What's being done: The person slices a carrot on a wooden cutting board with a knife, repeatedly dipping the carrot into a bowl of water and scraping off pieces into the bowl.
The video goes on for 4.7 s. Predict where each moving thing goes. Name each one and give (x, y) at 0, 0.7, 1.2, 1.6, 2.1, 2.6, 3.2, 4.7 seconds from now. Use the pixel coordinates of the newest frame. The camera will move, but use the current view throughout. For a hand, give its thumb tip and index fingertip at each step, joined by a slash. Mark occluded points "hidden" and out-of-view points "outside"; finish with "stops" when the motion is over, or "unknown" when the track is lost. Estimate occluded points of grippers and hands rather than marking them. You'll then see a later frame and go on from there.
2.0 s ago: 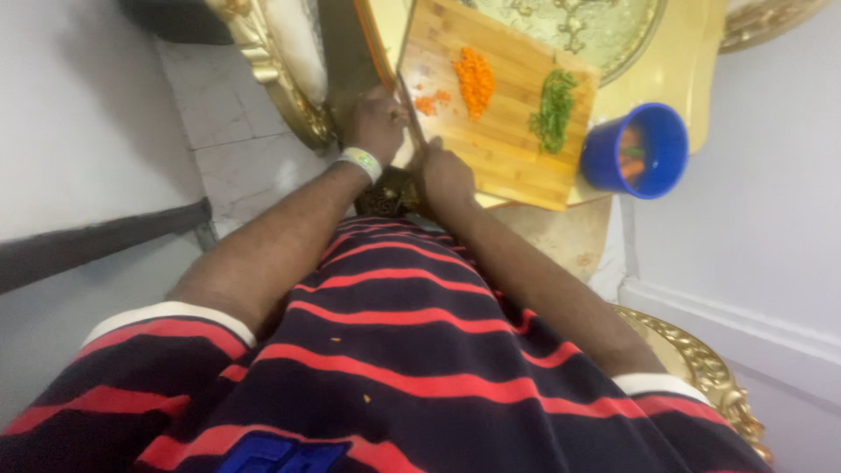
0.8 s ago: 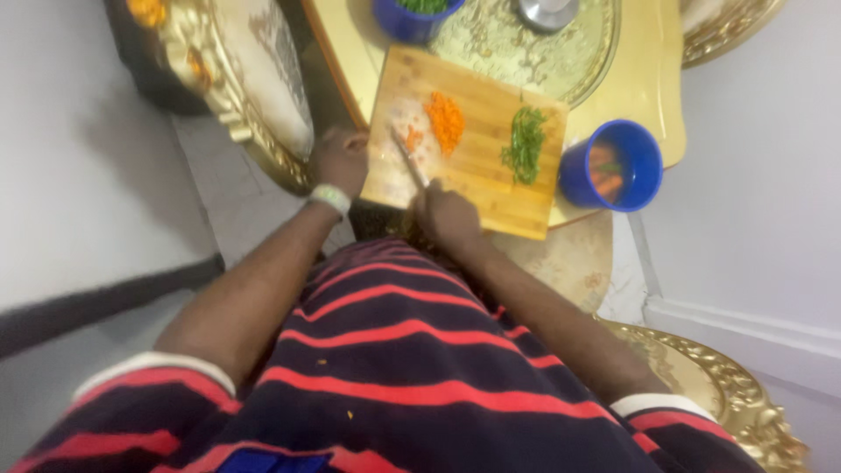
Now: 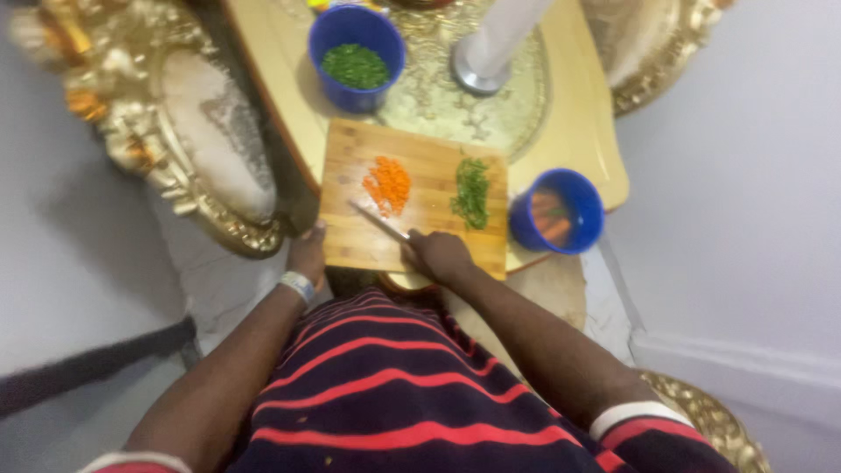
kitchen knife: (389, 229) (402, 196) (411, 191) (447, 217) (598, 274) (621, 293) (616, 231) (609, 199)
whole carrot: hidden hidden hidden hidden hidden hidden (568, 206) (550, 222)
left hand: (325, 222)/(333, 225) (321, 222)/(328, 229) (315, 224)/(325, 238) (319, 201)/(305, 205) (581, 188)/(570, 188) (582, 221)/(574, 216) (582, 197)/(573, 190) (568, 193)/(573, 201)
right hand: (406, 249)/(415, 242) (416, 216)/(425, 213) (427, 208)/(440, 206) (456, 243)/(460, 251) (594, 289)/(585, 293) (615, 305)/(604, 316) (613, 244)/(600, 256) (598, 222)/(598, 221)

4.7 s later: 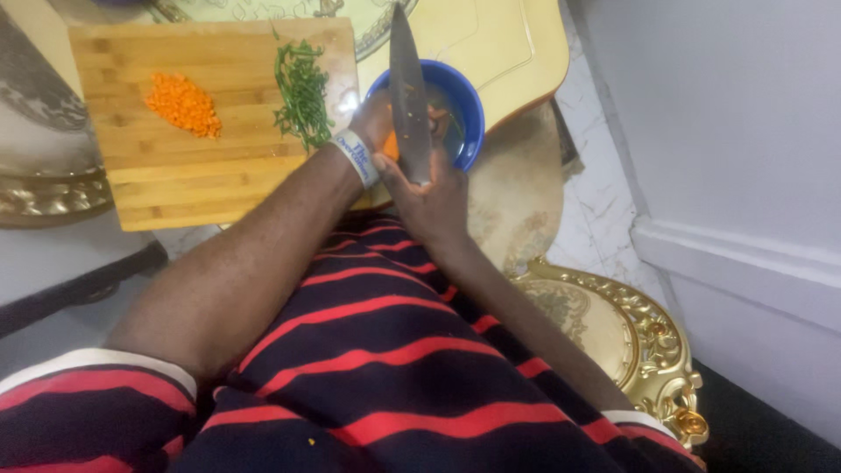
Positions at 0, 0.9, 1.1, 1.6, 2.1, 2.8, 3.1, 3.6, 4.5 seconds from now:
kitchen knife: (411, 112) (444, 108) (461, 106) (437, 90) (435, 87) (423, 75) (415, 83) (397, 103) (444, 72)
whole carrot: (393, 142) (404, 119) (381, 101) (410, 135) (406, 128) (397, 127) (389, 130) (384, 139) (379, 119)
left hand: (417, 91)/(429, 102) (405, 68)/(403, 56) (362, 33)/(396, 85) (404, 59)/(412, 125) (383, 40)/(417, 113) (368, 42)/(409, 105) (350, 36)/(396, 110) (348, 34)/(410, 75) (327, 46)/(380, 106)
right hand: (379, 161)/(409, 149) (420, 156)/(434, 148) (435, 139)/(451, 140) (407, 132)/(421, 138) (400, 130)/(424, 122) (405, 118)/(414, 118) (415, 119)/(400, 115) (401, 153)/(403, 176) (425, 119)/(440, 123)

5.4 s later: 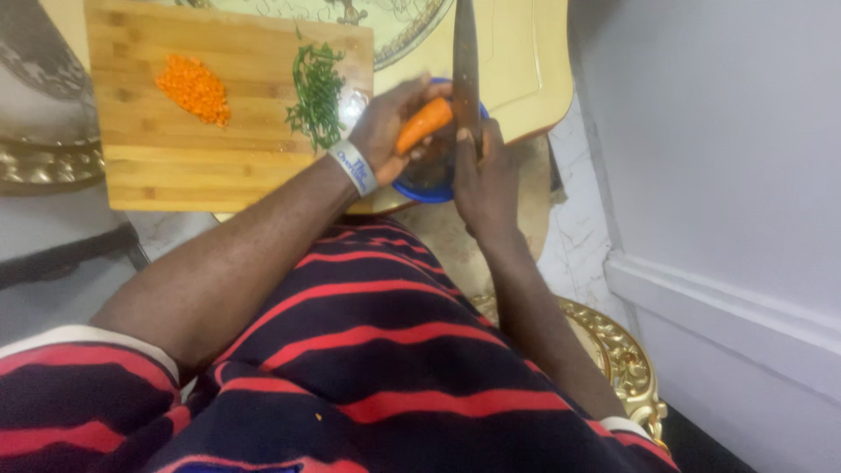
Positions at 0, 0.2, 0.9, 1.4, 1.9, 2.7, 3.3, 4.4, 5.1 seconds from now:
kitchen knife: (467, 89) (483, 85) (412, 107) (428, 100) (457, 94) (452, 98) (467, 88) (400, 96) (466, 86)
whole carrot: (423, 125) (426, 118) (419, 122) (426, 126) (425, 133) (421, 135) (429, 141) (424, 124) (431, 128)
left hand: (425, 72)/(456, 89) (386, 39)/(462, 81) (359, 48)/(437, 101) (364, 37)/(450, 101) (352, 44)/(453, 109) (349, 51)/(444, 112) (398, 52)/(462, 124) (360, 35)/(441, 104) (394, 45)/(456, 107)
right hand: (466, 134)/(469, 136) (479, 127)/(483, 128) (418, 170)/(441, 130) (429, 158)/(437, 146) (445, 148)/(455, 136) (451, 152)/(461, 143) (459, 141)/(469, 133) (409, 157)/(426, 133) (457, 136)/(465, 133)

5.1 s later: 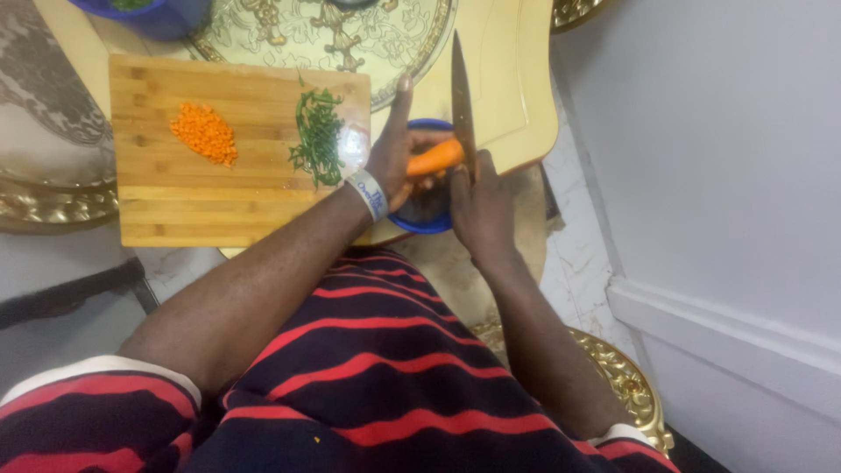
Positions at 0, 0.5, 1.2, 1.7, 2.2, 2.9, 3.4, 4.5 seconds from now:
kitchen knife: (464, 121) (436, 125) (443, 150) (413, 149) (406, 125) (365, 124) (437, 129) (433, 132)
whole carrot: (434, 159) (427, 157) (437, 174) (434, 164) (413, 157) (402, 156) (409, 161) (415, 162)
left hand: (397, 88)/(456, 139) (384, 90)/(452, 137) (394, 116)/(456, 155) (375, 92)/(451, 147) (352, 85)/(438, 141) (337, 87)/(408, 135) (359, 92)/(435, 143) (359, 92)/(443, 150)
right hand: (458, 166)/(466, 163) (441, 179)/(450, 167) (443, 191)/(450, 182) (421, 206)/(434, 169) (410, 180)/(420, 169) (365, 182)/(381, 169) (418, 176)/(430, 161) (421, 181)/(431, 174)

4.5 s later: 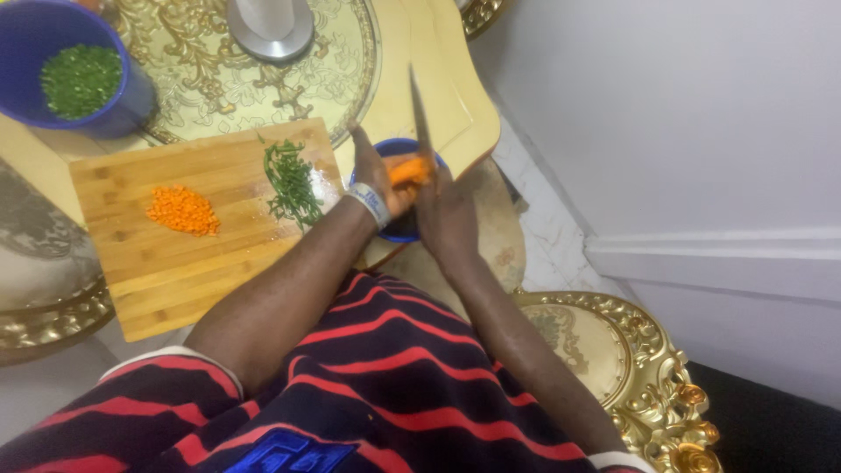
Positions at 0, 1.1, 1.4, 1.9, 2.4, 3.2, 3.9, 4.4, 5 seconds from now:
kitchen knife: (423, 137) (385, 152) (403, 142) (387, 144) (424, 144) (394, 140) (409, 140) (406, 141) (415, 144)
whole carrot: (407, 171) (392, 178) (383, 185) (384, 186) (387, 191) (383, 173) (384, 175) (382, 182) (396, 186)
left hand: (342, 123)/(428, 155) (347, 123)/(407, 159) (357, 137)/(396, 165) (358, 125)/(390, 177) (356, 135)/(396, 178) (396, 182)/(392, 160) (393, 187)/(393, 165) (375, 175)/(389, 172) (397, 190)/(399, 172)
right hand: (424, 181)/(429, 174) (400, 201)/(407, 188) (416, 179)/(418, 169) (401, 182)/(403, 164) (425, 170)/(423, 172) (411, 174)/(415, 176) (410, 175)/(420, 183) (412, 173)/(421, 180) (422, 179)/(426, 178)

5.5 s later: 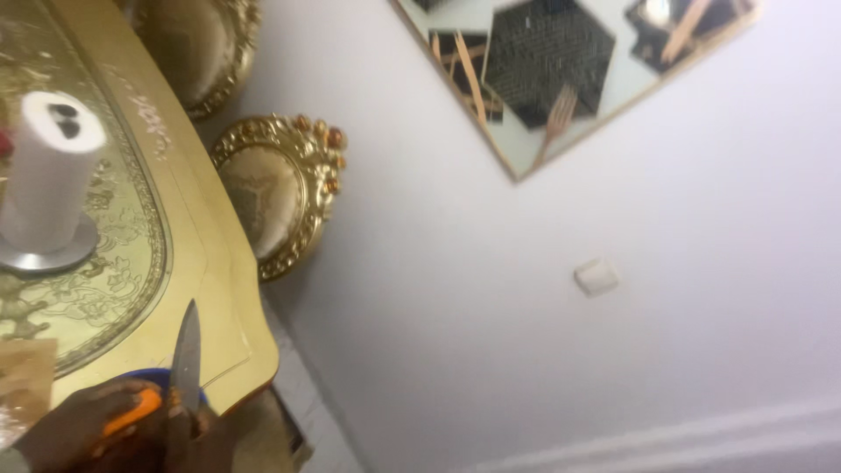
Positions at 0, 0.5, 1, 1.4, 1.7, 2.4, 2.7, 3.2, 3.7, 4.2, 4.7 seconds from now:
kitchen knife: (184, 381) hidden hidden hidden hidden (150, 431) (156, 431) (230, 441) outside outside outside
whole carrot: (131, 413) hidden hidden hidden hidden outside outside (179, 467) outside outside hidden
left hand: (133, 411)/(156, 383) (80, 431)/(94, 404) outside/(115, 465) outside outside (145, 444)/(161, 455) (133, 453)/(150, 462) outside/(179, 454) outside/(181, 469) outside/(163, 449) outside/(193, 472)
right hand: (184, 416)/(194, 437) (245, 382)/(245, 400) (504, 355)/(482, 359) (489, 456)/(469, 451) outside outside outside (223, 470)/outside outside outside outside

